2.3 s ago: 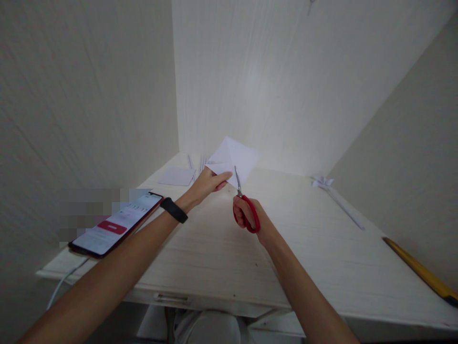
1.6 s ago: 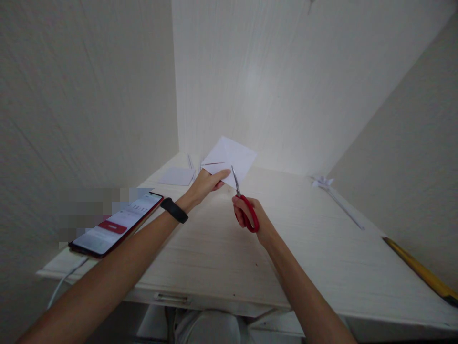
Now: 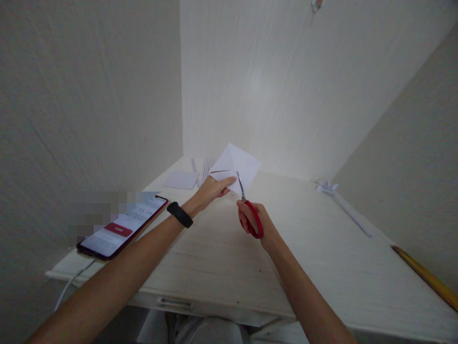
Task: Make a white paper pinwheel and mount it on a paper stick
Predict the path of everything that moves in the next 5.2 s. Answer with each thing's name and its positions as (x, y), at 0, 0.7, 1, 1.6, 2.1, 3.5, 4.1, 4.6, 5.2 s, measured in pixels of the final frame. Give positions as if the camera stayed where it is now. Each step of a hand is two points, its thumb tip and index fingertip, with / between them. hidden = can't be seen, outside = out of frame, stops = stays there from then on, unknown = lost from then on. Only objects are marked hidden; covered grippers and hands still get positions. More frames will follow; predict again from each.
creased white paper square: (235, 166) (235, 166) (236, 167) (235, 167) (221, 158) (248, 177) (253, 175) (236, 155) (236, 154)
red-handled scissors: (245, 200) (244, 200) (244, 200) (245, 200) (242, 203) (273, 190) (274, 190) (257, 193) (241, 200)
left hand: (237, 178)/(224, 189) (238, 178)/(224, 188) (238, 178)/(224, 189) (237, 178)/(224, 189) (226, 168)/(215, 181) (240, 186)/(236, 189) (247, 189)/(240, 199) (231, 170)/(226, 178) (232, 169)/(226, 179)
right hand: (236, 200)/(243, 219) (237, 200)/(244, 221) (237, 200)/(245, 221) (236, 200)/(244, 220) (232, 204)/(242, 222) (258, 192)/(261, 195) (257, 192)/(261, 197) (250, 191)/(249, 207) (240, 198)/(232, 216)

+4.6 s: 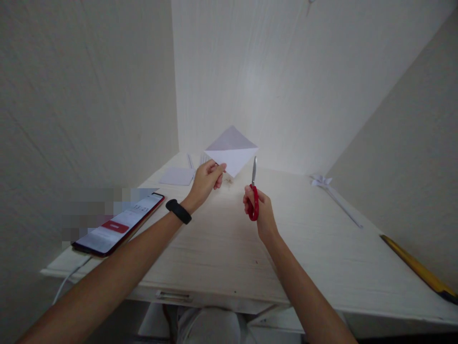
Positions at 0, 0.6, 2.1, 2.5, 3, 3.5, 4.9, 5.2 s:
creased white paper square: (232, 150) (232, 149) (239, 156) stops
red-handled scissors: (253, 187) (238, 194) stops
right hand: (246, 186)/(245, 201) (236, 193)/(229, 210) (241, 190)/(230, 208) stops

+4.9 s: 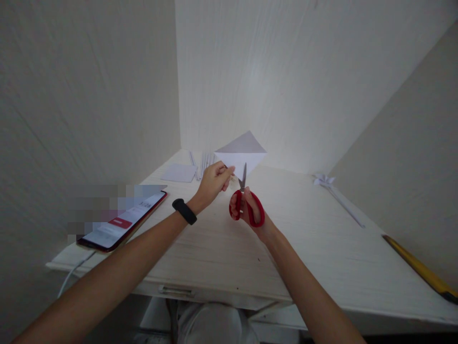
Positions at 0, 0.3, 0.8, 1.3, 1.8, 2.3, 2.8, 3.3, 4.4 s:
right hand: (247, 187)/(233, 204) (247, 188)/(234, 204) (247, 187)/(233, 204) (245, 187)/(236, 205) (244, 187)/(238, 205) (244, 188)/(240, 208) stops

